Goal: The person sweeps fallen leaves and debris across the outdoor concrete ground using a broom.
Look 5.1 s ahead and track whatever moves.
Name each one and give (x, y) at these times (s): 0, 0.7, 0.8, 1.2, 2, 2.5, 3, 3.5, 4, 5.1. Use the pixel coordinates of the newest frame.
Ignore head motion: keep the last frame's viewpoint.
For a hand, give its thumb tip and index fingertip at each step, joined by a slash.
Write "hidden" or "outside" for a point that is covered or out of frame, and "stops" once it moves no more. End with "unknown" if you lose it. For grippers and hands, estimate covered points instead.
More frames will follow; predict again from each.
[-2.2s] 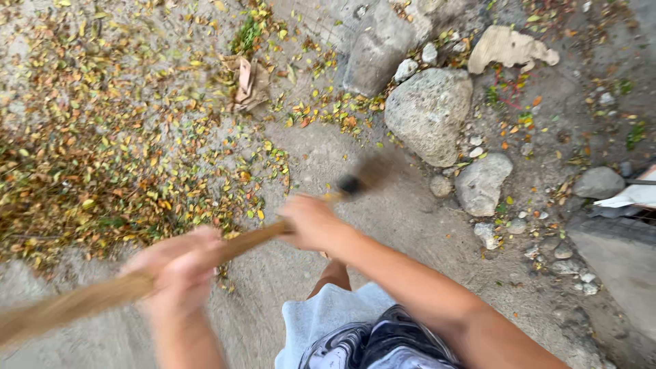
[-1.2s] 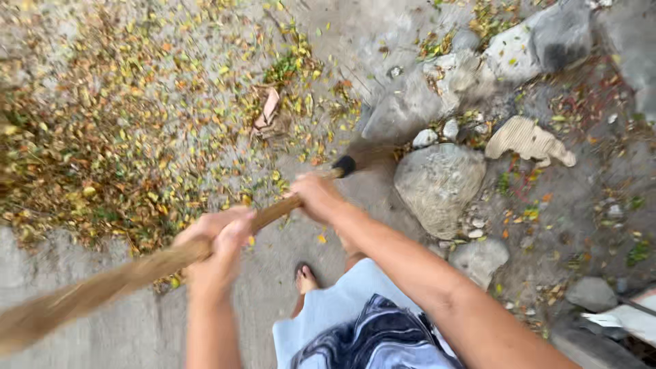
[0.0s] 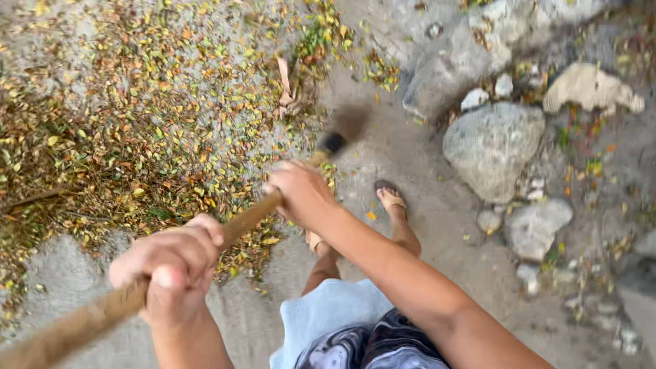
wooden-handled stick broom: (256, 213) (144, 222) (131, 226) (274, 205) (314, 118) (224, 20) outside outside outside outside
crumpled brown paper scrap: (291, 87) (291, 87) (223, 93) (250, 46) stops
small yellow and green fallen leaves: (144, 154) (107, 160) (96, 156) (123, 126) (123, 126) (123, 126) outside (141, 55) stops
left hand: (182, 264)/(198, 265) (74, 275)/(95, 289) (60, 302)/(77, 309) (231, 186)/(230, 206) (287, 68)/(281, 91) outside outside outside outside outside
right hand: (276, 197)/(282, 193) (161, 197)/(165, 195) (154, 198)/(155, 195) (309, 206)/(310, 199) (331, 139)/(336, 134) (264, 76)/(267, 67) outside outside outside outside

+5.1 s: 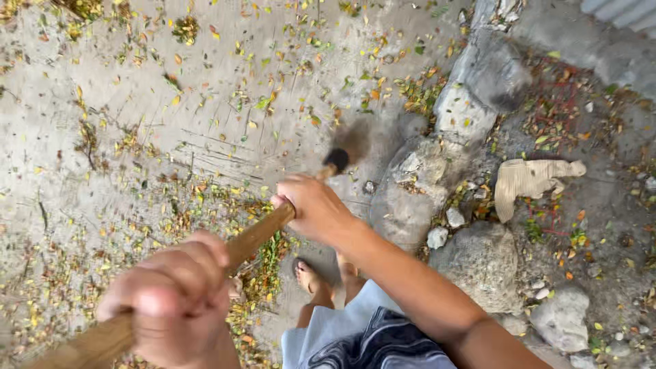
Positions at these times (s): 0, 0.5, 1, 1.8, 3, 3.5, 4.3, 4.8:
wooden-handled stick broom: (264, 229) (214, 248) (191, 261) (320, 98) outside outside outside outside
left hand: (183, 269)/(200, 277) (92, 258)/(111, 283) (67, 272)/(94, 297) (259, 68)/(257, 88) outside outside outside outside
right hand: (288, 207)/(287, 199) (252, 238)/(249, 231) (242, 248)/(239, 243) (344, 112)/(339, 102) outside outside outside outside

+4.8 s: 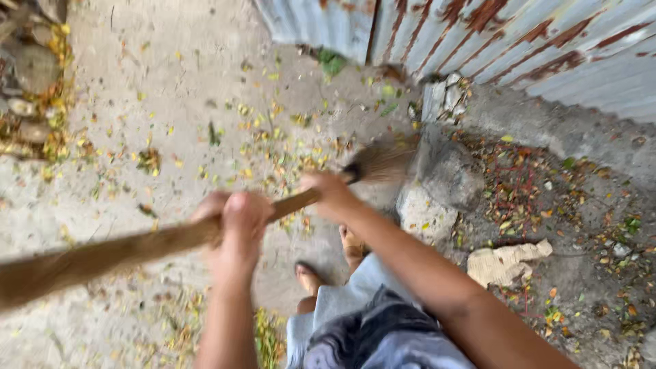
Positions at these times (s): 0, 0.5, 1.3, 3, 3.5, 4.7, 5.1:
wooden-handled stick broom: (290, 205) (326, 159) (313, 178) outside (154, 315) (298, 110) (272, 141)
small yellow and green fallen leaves: (179, 328) (179, 328) (179, 328) (179, 328) outside (113, 184) (113, 184)
left hand: (231, 206)/(233, 231) (290, 149)/(293, 170) (244, 185)/(247, 207) outside outside (258, 96)/(270, 106) (206, 129)/(222, 147)
right hand: (304, 195)/(308, 192) (331, 153)/(331, 151) (331, 170)/(331, 163) (210, 307)/(219, 306) (175, 288)/(174, 277) (307, 107)/(306, 101) (298, 136)/(294, 130)

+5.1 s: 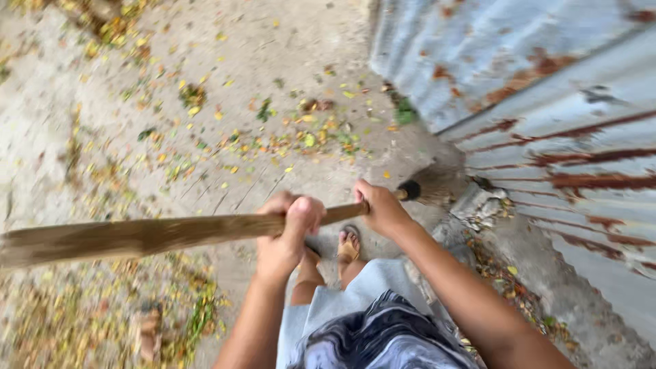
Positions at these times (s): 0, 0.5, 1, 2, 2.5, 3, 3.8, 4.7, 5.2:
wooden-handled stick broom: (338, 213) (255, 198) (172, 218) (68, 195) (176, 119) (198, 47) (36, 76) (74, 48) outside
small yellow and green fallen leaves: (92, 302) (92, 302) outside outside outside outside outside (116, 297) (116, 297)
large reddish-brown dry leaf: (317, 105) (317, 105) (317, 105) (317, 105) (227, 8) outside outside (42, 133) (42, 133)
left hand: (302, 203)/(304, 220) (121, 195)/(156, 226) (102, 222)/(121, 220) outside (111, 101)/(135, 115) outside/(136, 22) outside outside/(18, 33) outside
right hand: (354, 203)/(355, 197) (301, 191)/(294, 181) (196, 200)/(199, 197) (154, 183)/(144, 175) (200, 124)/(201, 119) (247, 71)/(238, 63) (81, 95)/(82, 90) (118, 61)/(118, 53) outside

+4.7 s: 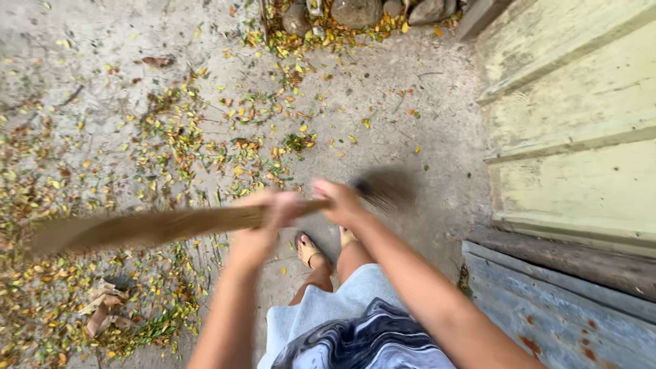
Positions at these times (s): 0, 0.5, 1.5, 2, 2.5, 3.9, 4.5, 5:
wooden-handled stick broom: (308, 207) (347, 161) (329, 22) outside outside outside outside outside
left hand: (286, 199)/(291, 209) (320, 122)/(328, 145) outside outside outside outside outside outside
right hand: (317, 202)/(322, 198) (367, 163)/(370, 164) (323, 58)/(325, 53) (322, 14)/(327, 6) outside outside outside outside

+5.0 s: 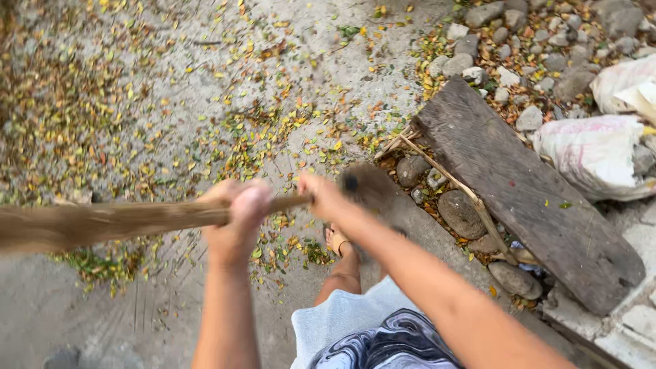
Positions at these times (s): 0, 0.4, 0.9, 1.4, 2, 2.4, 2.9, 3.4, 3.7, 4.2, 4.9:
wooden-handled stick broom: (287, 202) (219, 234) outside outside outside (390, 360) outside (308, 294) outside outside outside
small yellow and green fallen leaves: (113, 133) (113, 133) (113, 133) (113, 133) (216, 289) (207, 247) (155, 348) (134, 208) (102, 163) stops
left hand: (249, 196)/(239, 214) (131, 308)/(151, 319) outside outside outside outside outside (301, 363)/(308, 357) outside outside outside
right hand: (305, 199)/(300, 192) (253, 195)/(249, 183) (308, 337)/(294, 329) outside (355, 341)/(350, 347) (374, 299)/(368, 299) outside (311, 253)/(307, 249) (261, 361)/(254, 358) (307, 335)/(304, 333) outside

